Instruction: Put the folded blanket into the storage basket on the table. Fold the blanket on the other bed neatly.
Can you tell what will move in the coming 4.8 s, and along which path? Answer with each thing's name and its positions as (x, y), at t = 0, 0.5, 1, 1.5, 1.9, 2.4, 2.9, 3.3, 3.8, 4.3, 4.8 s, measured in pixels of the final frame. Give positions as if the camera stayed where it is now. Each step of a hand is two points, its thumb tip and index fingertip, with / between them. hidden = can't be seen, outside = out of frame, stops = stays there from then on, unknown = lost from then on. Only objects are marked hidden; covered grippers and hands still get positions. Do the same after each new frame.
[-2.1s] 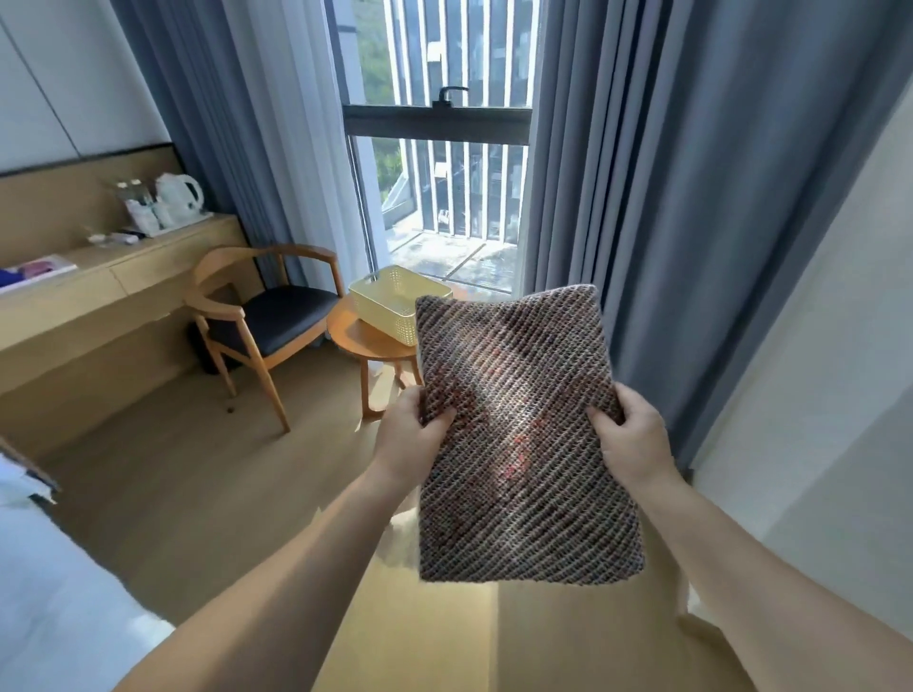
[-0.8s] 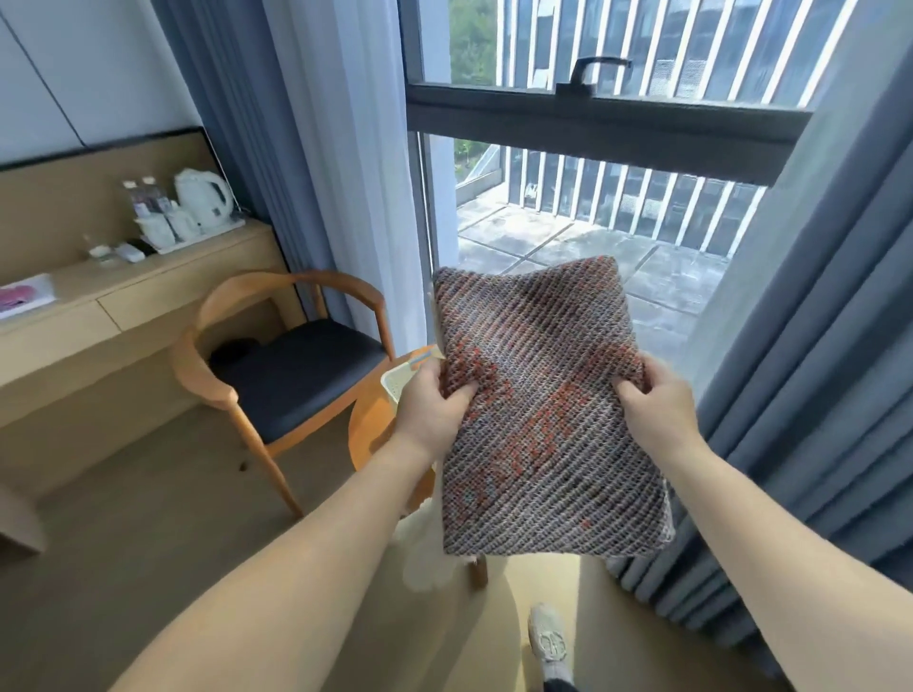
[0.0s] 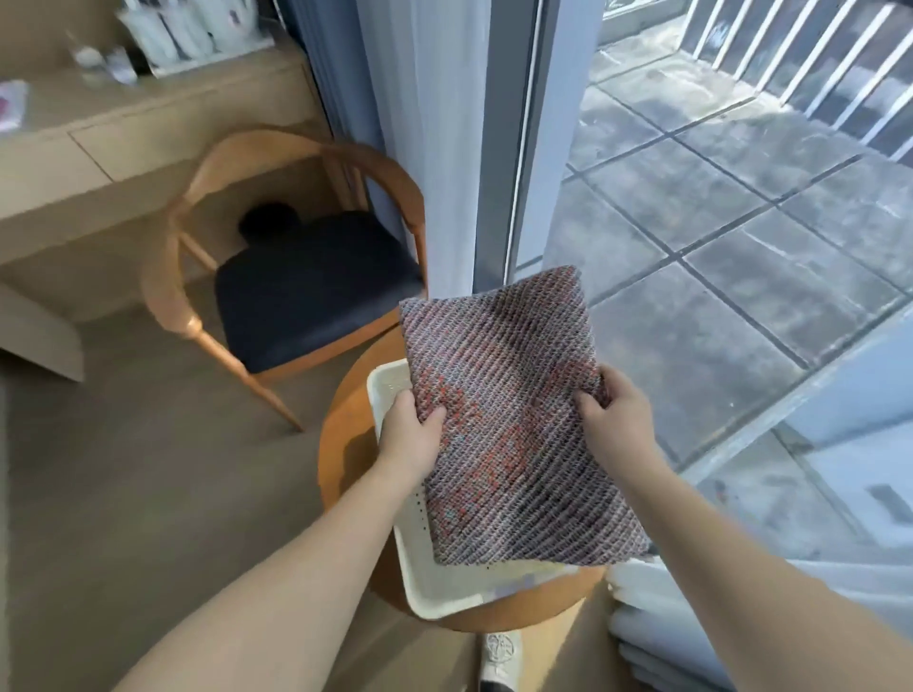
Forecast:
patterned knit blanket with tassels: (514, 425) (461, 463) (465, 468) (461, 459) (445, 473) (445, 473) (445, 473) hidden hidden hidden hidden
left hand: (440, 405)/(434, 400) (407, 465)/(403, 461) (448, 427)/(421, 404) (463, 473)/(436, 445) (469, 499)/(445, 467) (344, 471)/(336, 440) outside unknown
right hand: (577, 392)/(568, 368) (511, 428)/(513, 409) (460, 412)/(469, 378) (477, 462)/(494, 427) (481, 500)/(496, 454) (395, 461)/(405, 423) outside unknown

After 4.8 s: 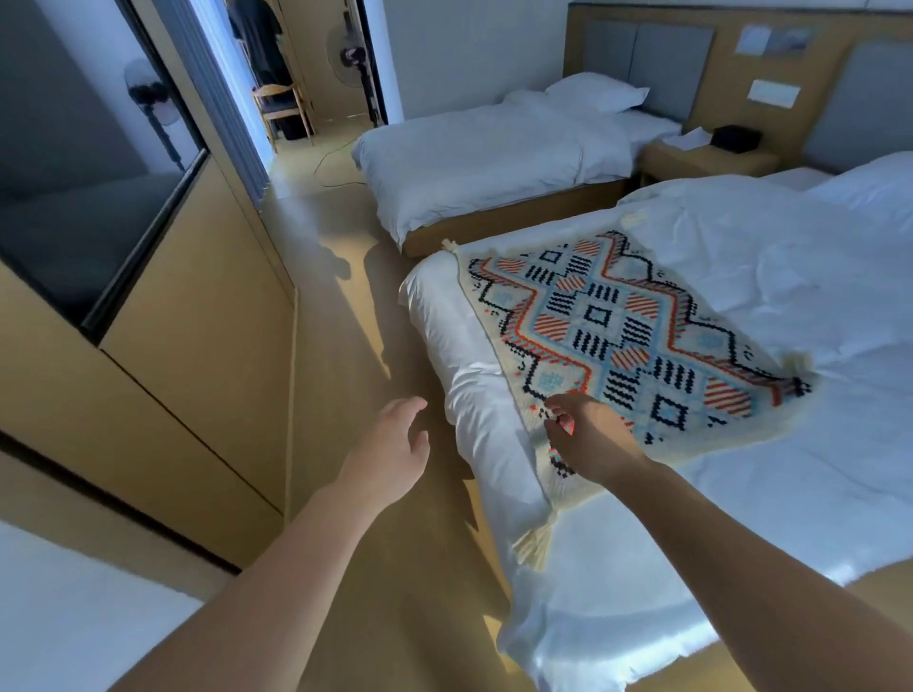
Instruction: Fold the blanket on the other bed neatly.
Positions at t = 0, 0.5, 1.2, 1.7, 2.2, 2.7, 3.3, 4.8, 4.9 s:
patterned knit blanket with tassels: (599, 318) (599, 318) (599, 318) (599, 318) (609, 334) (605, 333) (603, 340) (559, 364) (559, 370)
left hand: (425, 429)/(425, 395) (432, 319)/(441, 302) (577, 303)/(592, 293) (659, 352)/(676, 341) (686, 385)/(695, 375) (685, 385)/(699, 372) (697, 331)/(707, 334) (516, 380)/(521, 384) (512, 387)/(517, 390)
right hand: (550, 424)/(546, 407) (528, 340)/(536, 333) (635, 359)/(645, 357) (712, 399)/(730, 402) (789, 392)/(810, 377) (806, 393)/(806, 392) (776, 425)/(777, 422) (586, 504)/(581, 505) (571, 513)/(567, 512)

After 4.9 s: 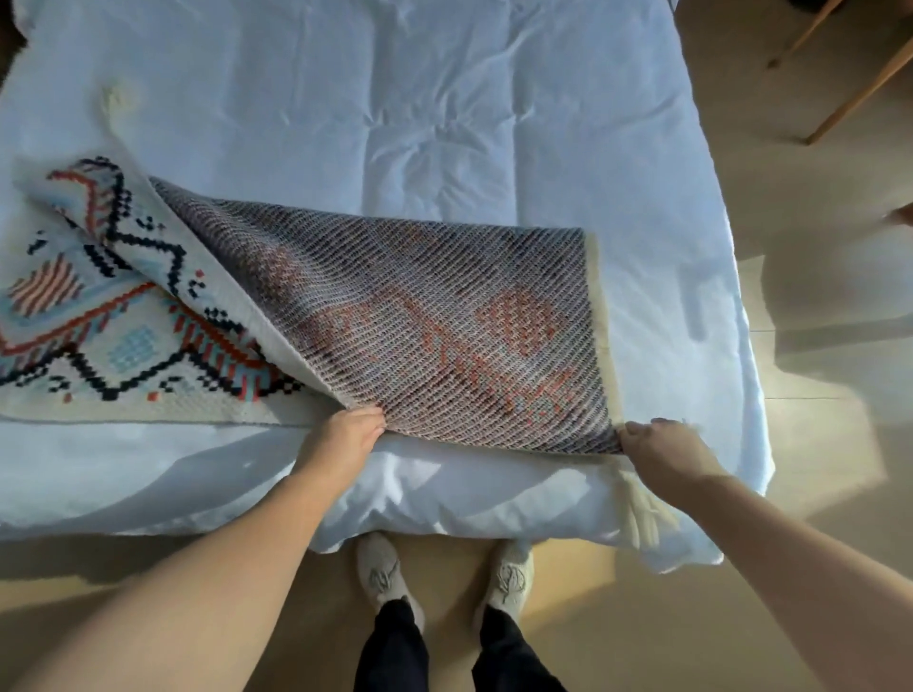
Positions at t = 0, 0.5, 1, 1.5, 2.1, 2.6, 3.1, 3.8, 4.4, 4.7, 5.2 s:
patterned knit blanket with tassels: (342, 321) (313, 326) (252, 313) (252, 313) (287, 318) (287, 338) (263, 326) (243, 309) (256, 321) (292, 323) (336, 345)
left hand: (375, 431)/(380, 421) (317, 437)/(338, 408) outside outside outside outside/(16, 188) (64, 185)/(68, 191) outside outside outside (145, 407)/(151, 356)
right hand: (642, 446)/(630, 448) (607, 439)/(595, 447) (241, 380)/(222, 408) (59, 303)/(87, 311) (101, 198)/(124, 176) (160, 216)/(176, 207) (90, 220)/(92, 229) (82, 321)/(89, 320) (99, 424)/(83, 411) (117, 430)/(113, 410) (319, 420)/(319, 371)

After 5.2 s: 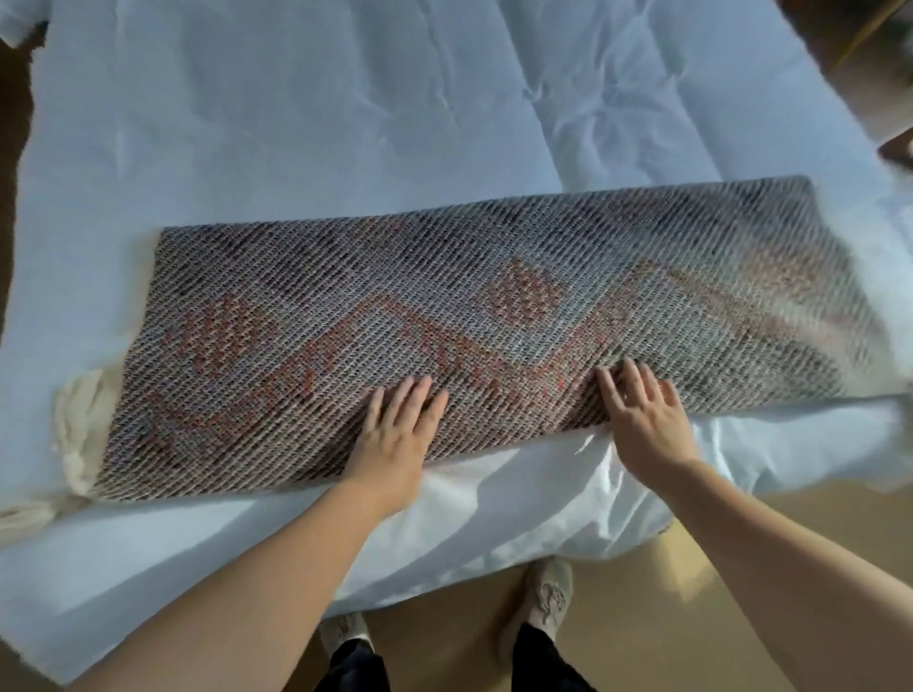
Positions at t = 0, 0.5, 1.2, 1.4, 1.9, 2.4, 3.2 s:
patterned knit blanket with tassels: (492, 328) (492, 328) (492, 328) (492, 328) (492, 328) (534, 346) (542, 310)
left hand: (414, 444)/(436, 381) (445, 456)/(482, 395) (535, 266)/(513, 227) (574, 254)/(545, 217) (781, 312)/(737, 283) (879, 352)/(872, 285) outside
right hand: (628, 413)/(606, 361) (679, 443)/(644, 414) (551, 260)/(555, 217) (594, 240)/(602, 201) (756, 217)/(756, 177) (805, 180)/(788, 180) outside

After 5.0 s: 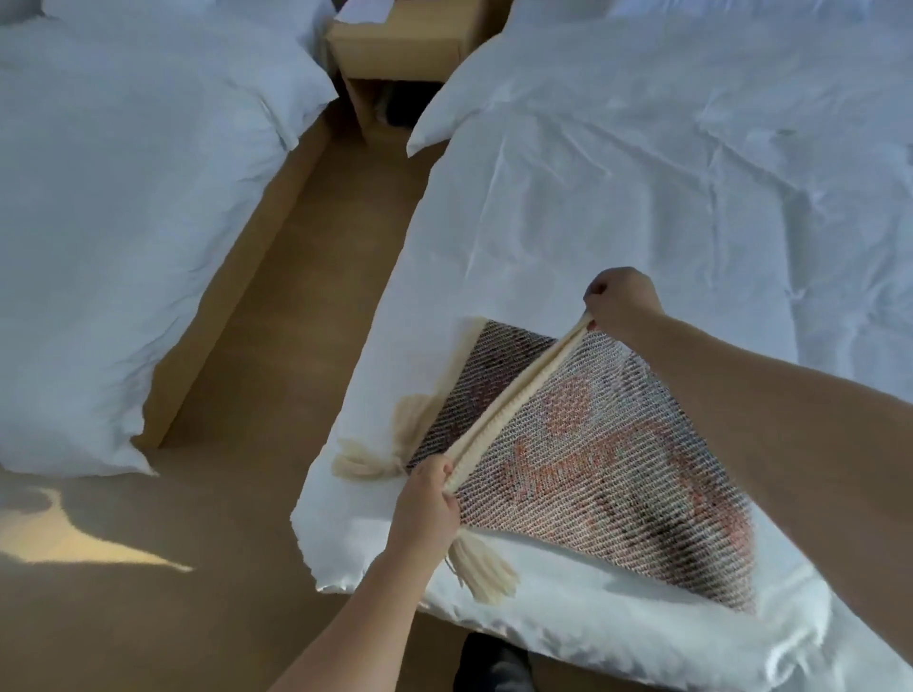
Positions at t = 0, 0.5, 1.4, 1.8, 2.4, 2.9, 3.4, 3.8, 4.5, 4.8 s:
patterned knit blanket with tassels: (585, 457) (526, 444) (577, 442) (577, 442) (577, 442) (580, 443) (593, 445) (561, 441) (497, 421) (495, 418)
left hand: (444, 491)/(453, 467) (410, 469)/(415, 447) (532, 440)/(514, 408) (646, 472)/(625, 438) (648, 542)/(642, 496) (701, 568)/(694, 519) (759, 553)/(678, 475) (620, 500)/(578, 457) (426, 429)/(424, 436) (430, 428)/(420, 404)
right hand: (603, 294)/(587, 305) (503, 305)/(494, 314) (562, 374)/(586, 345) (711, 408)/(752, 386) (686, 549)/(711, 522) (737, 441)/(762, 431) (688, 380)/(683, 376) (636, 348)/(636, 346) (474, 315)/(486, 325) (465, 331)/(484, 325)

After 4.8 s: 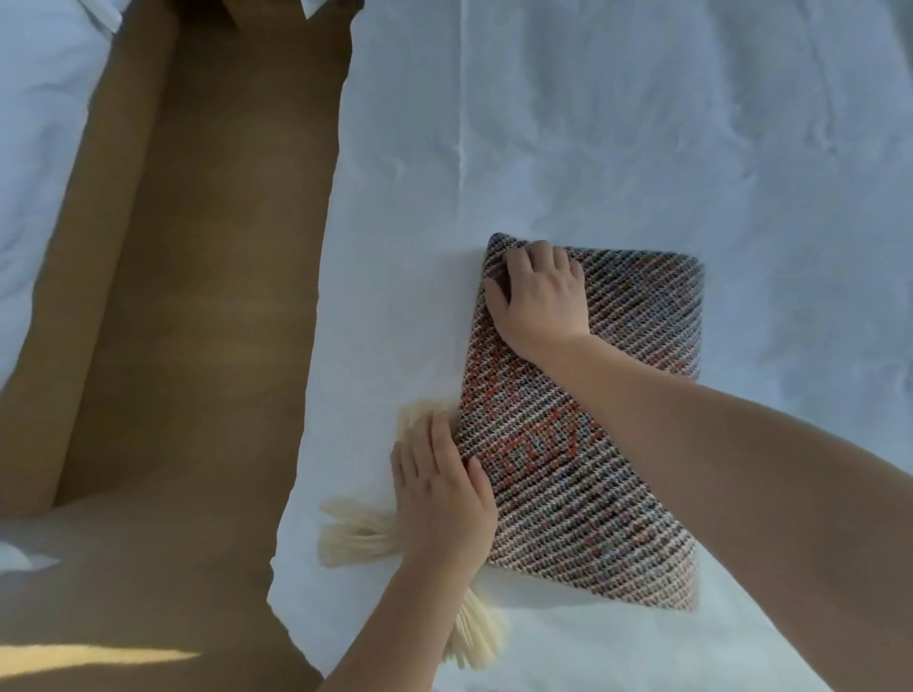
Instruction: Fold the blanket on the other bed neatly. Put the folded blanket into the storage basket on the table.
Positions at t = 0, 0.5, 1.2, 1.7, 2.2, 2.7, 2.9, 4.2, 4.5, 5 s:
patterned knit blanket with tassels: (578, 417) (589, 408) (582, 416) (586, 414) outside hidden hidden hidden hidden hidden
left hand: (472, 454)/(442, 415) (559, 349)/(529, 293) (532, 394)/(475, 347) (538, 362)/(507, 361) outside unknown
right hand: (492, 278)/(516, 263) (643, 310)/(684, 269) (599, 544)/(632, 486) (662, 399)/(669, 389) outside unknown

